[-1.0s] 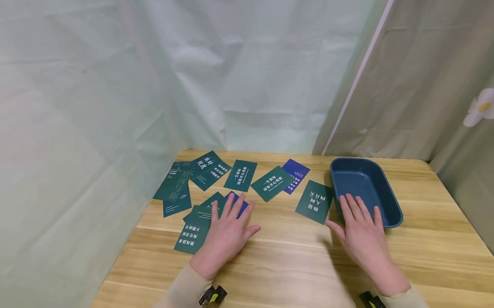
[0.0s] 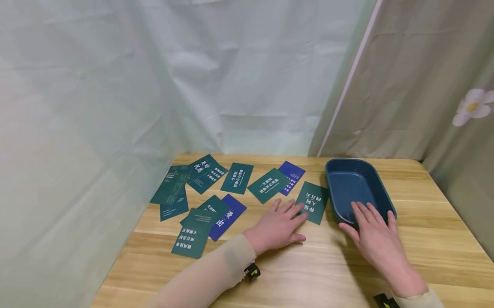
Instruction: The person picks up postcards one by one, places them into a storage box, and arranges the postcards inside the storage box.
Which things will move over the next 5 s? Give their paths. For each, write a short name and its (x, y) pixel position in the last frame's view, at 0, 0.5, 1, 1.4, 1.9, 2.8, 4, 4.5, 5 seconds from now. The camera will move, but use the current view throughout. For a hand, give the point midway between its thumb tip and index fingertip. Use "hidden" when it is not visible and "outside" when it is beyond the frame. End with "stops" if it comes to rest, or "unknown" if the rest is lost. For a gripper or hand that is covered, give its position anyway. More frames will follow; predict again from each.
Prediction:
dark blue plastic storage box: (359, 192) (359, 192) (359, 200) (356, 203) (355, 204) (334, 212) (316, 215) stops
green postcard reading 你是人间四月天: (311, 203) (306, 206) (301, 216) (301, 216) (298, 217) (261, 233) (252, 237) stops
left hand: (299, 226) (300, 233) (295, 239) (300, 221) (298, 225) (270, 225) (250, 231) stops
right hand: (338, 215) (336, 222) (336, 233) (340, 219) (365, 199) (349, 207) (332, 199) stops

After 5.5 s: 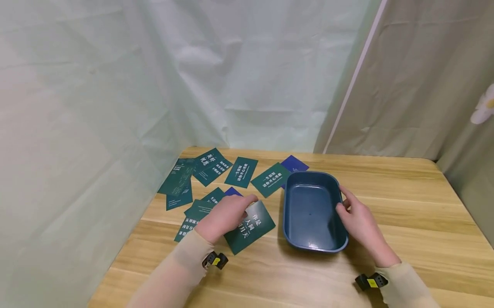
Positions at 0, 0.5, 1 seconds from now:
green postcard reading 你是人间四月天: (247, 226) (247, 219) (259, 203)
left hand: (245, 208) (243, 202) (249, 181)
right hand: (332, 194) (329, 208) (327, 244)

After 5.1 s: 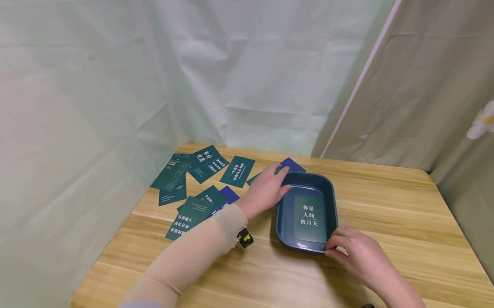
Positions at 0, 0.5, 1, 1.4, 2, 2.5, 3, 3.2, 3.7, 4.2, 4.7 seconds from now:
green postcard reading 一生很短 请你开心勇敢: (257, 180) (271, 181) (270, 181) (271, 181) (272, 181) (271, 180) (270, 180) (270, 180) (272, 182) (271, 178) (273, 165)
left hand: (281, 177) (261, 172) (262, 175) (262, 177) (259, 184) (260, 183) (261, 179) (261, 179) (261, 178) (257, 169) (262, 145)

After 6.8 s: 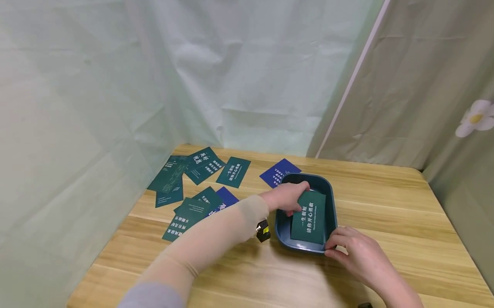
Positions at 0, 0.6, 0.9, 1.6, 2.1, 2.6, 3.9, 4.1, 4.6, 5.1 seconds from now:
left hand: (299, 202) (292, 207) (292, 208) (298, 211) (298, 211) (299, 212) (275, 161) (269, 167) (271, 181) (268, 186)

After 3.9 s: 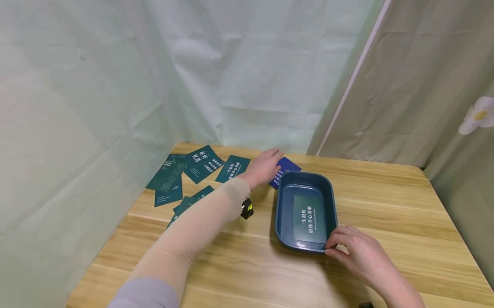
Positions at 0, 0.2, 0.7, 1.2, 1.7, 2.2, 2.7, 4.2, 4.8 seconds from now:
blue postcard with lines of small white text: (283, 171) (283, 171) (282, 171) (277, 174) (269, 182) (265, 187) (265, 187) (265, 187) (261, 180)
left hand: (275, 159) (269, 166) (271, 180) (268, 184) (261, 192) (256, 186) (260, 186) (258, 183) (255, 169)

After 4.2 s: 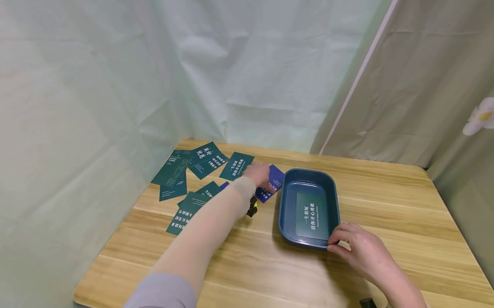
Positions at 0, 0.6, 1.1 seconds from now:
blue postcard with lines of small white text: (269, 183) (266, 177) (267, 161)
left hand: (262, 180) (258, 166) (258, 149)

